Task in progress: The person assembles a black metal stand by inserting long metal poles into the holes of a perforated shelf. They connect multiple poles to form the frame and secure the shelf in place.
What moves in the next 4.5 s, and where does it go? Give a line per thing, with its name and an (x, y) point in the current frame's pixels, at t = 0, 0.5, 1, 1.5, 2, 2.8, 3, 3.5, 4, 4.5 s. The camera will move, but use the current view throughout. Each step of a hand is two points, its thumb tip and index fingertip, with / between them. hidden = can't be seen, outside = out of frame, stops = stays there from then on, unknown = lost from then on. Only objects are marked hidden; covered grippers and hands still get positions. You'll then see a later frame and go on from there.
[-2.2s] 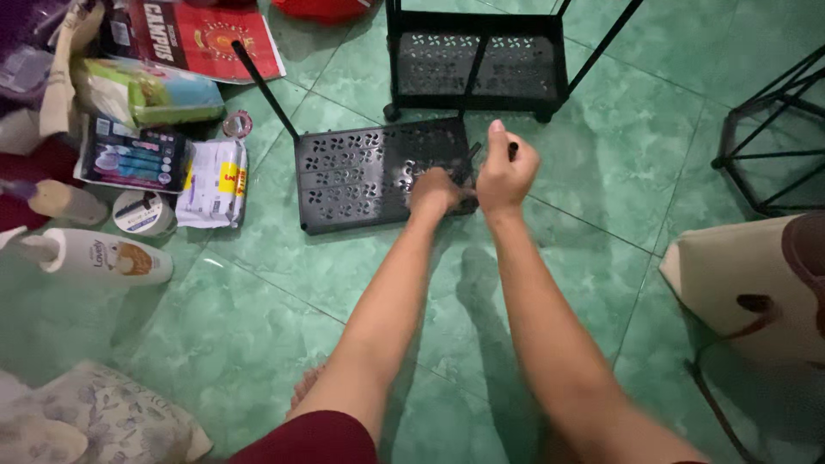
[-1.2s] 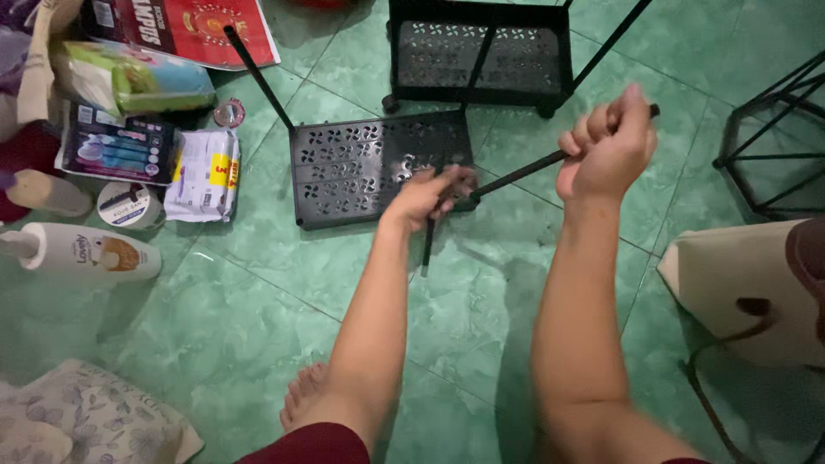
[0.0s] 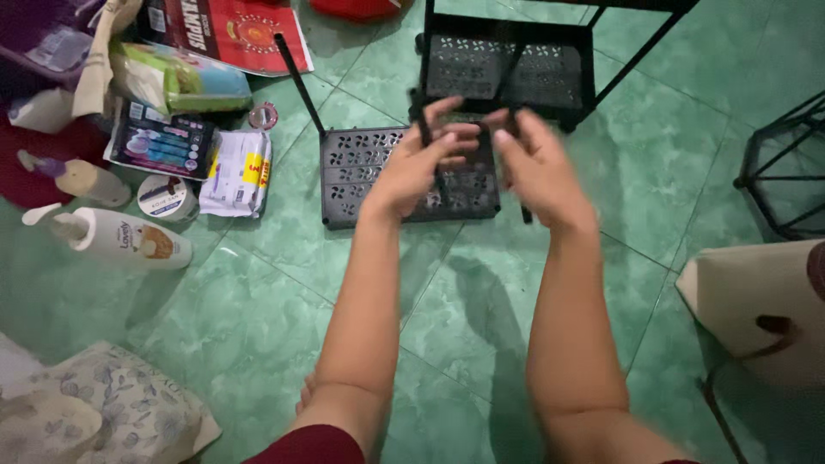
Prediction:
black metal pole: (513, 161) (462, 146) (441, 130) (422, 125) (527, 178) (515, 166) (516, 168) (526, 164) (539, 177) (533, 183)
black metal pole: (428, 148) (398, 129) (437, 163) (425, 154) (431, 119) (446, 135) (451, 138) (473, 126) (478, 177) (475, 186)
left hand: (452, 136)/(461, 105) (433, 110)/(456, 88) (424, 87)/(440, 130) (432, 97)/(432, 92) (468, 98)/(484, 112) (508, 166)/(520, 140) (508, 163)/(519, 142) (510, 133)/(511, 122) (494, 195)/(488, 190) (493, 202)/(486, 207)
right hand: (497, 135)/(490, 127) (477, 174)/(469, 156) (482, 198)/(480, 206) (511, 199)/(495, 192) (526, 172)/(499, 171) (519, 187)/(504, 160) (511, 186)/(497, 163) (517, 163)/(512, 157) (539, 147)/(531, 181) (535, 152)/(526, 184)

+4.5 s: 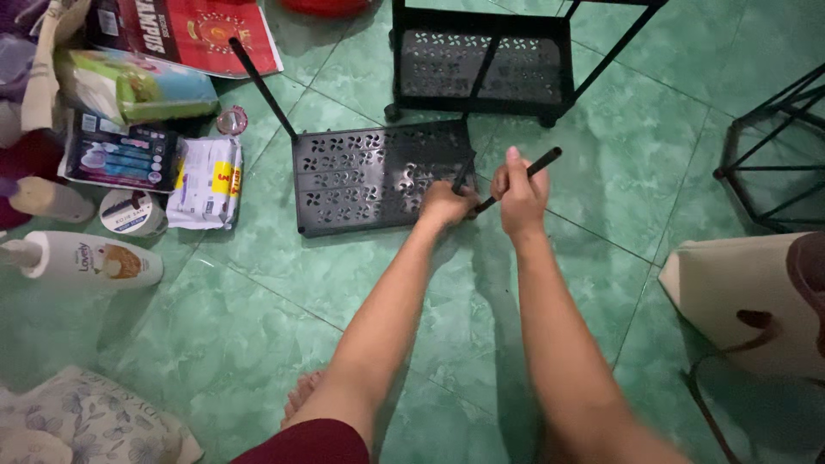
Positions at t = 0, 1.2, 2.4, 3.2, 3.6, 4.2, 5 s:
black metal pole: (514, 182) (533, 173) (491, 179) (488, 184) (502, 178) (504, 180) (550, 142)
right hand: (516, 149)/(508, 183) (541, 136)/(530, 173) (483, 150)/(483, 185) (474, 157)/(476, 189) (498, 149)/(492, 183) (497, 153)/(493, 187) (552, 107)/(546, 150)

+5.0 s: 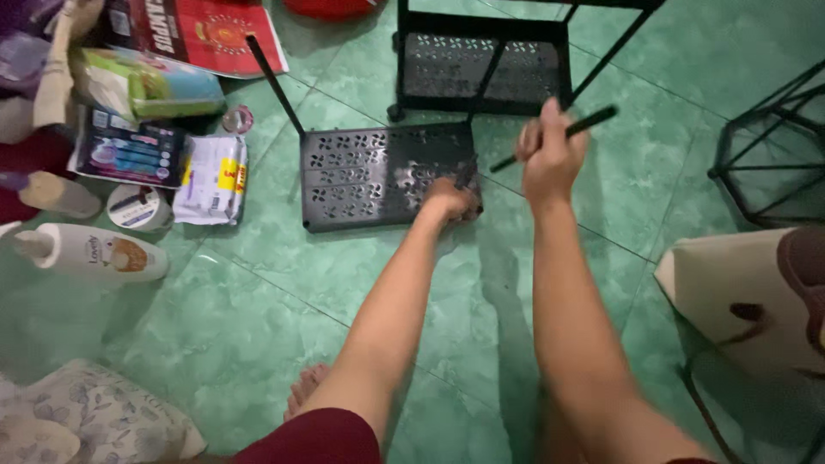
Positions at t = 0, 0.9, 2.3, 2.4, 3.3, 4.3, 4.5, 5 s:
black metal pole: (552, 140) (557, 183) (502, 185) (518, 184) (501, 195) (428, 218) (421, 243) (418, 250)
black metal pole: (459, 183) (426, 214) (438, 177) (439, 174) (439, 177) (404, 174) (402, 205) (398, 213)
left hand: (476, 201)/(468, 206) (466, 190)/(466, 194) (458, 181)/(441, 187) (457, 180)/(442, 189) (458, 180)/(444, 191) (411, 131)/(416, 143) (377, 173)/(337, 158) (376, 196)/(333, 173)
right hand: (554, 106)/(548, 148) (593, 146)/(583, 166) (504, 147)/(495, 166) (520, 139)/(511, 157) (493, 163)/(486, 178) (404, 211)/(405, 226) (399, 224)/(401, 241) (395, 231)/(398, 249)

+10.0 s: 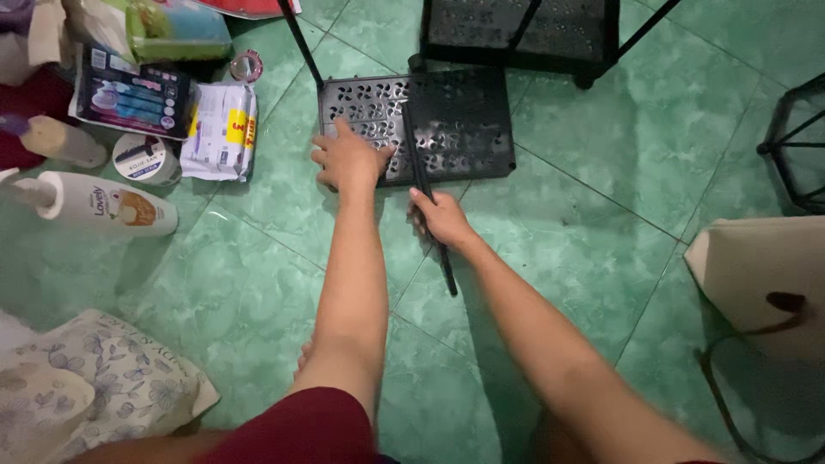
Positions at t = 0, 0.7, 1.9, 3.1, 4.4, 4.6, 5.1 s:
black metal pole: (433, 215) (431, 214) (432, 214) (558, 205) stops
black metal pole: (419, 177) (418, 176) (420, 176) (586, 152) (591, 152) stops
left hand: (391, 152)/(337, 123) (387, 158)/(339, 122) (373, 158)/(345, 125) (559, 163)/(546, 152) (554, 156)/(520, 122) (555, 160)/(523, 128) (515, 124)/(495, 99)
right hand: (413, 192)/(412, 214) (413, 192)/(413, 214) (414, 191)/(413, 213) (572, 159)/(559, 175) stops

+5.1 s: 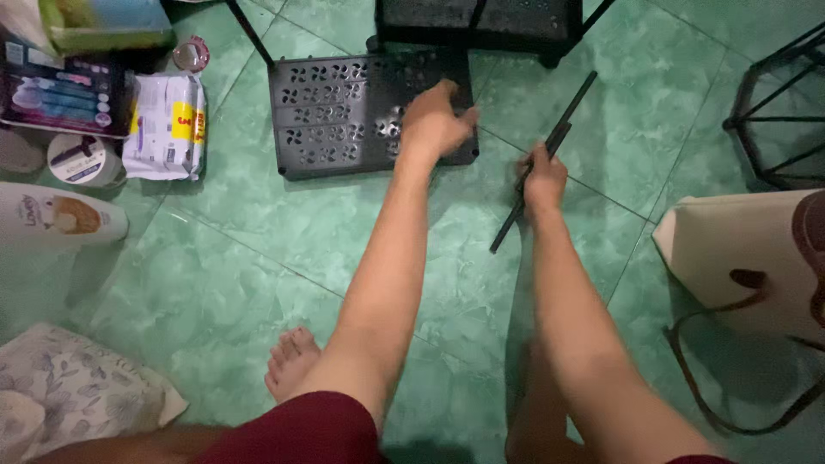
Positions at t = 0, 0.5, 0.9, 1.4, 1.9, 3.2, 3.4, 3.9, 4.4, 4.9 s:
black perforated shelf: (374, 112) (378, 114) (377, 116) (382, 117) (394, 119) stops
black metal pole: (530, 189) (530, 190) (529, 189) (484, 167) (448, 151) stops
black metal pole: (557, 134) (556, 138) (554, 137) (503, 118) (477, 93) stops
left hand: (478, 113)/(457, 87) (345, 134)/(288, 112) (349, 145)/(304, 116) (355, 139)/(294, 106) (359, 141)/(312, 111) (362, 143)/(312, 111) (362, 142)/(310, 107) (365, 141)/(310, 102) (358, 145)/(317, 118) (359, 143)/(316, 115)
right hand: (538, 147)/(526, 164) (539, 147)/(526, 165) (536, 146)/(523, 165) (489, 110)/(480, 133) (451, 109)/(441, 133) stops

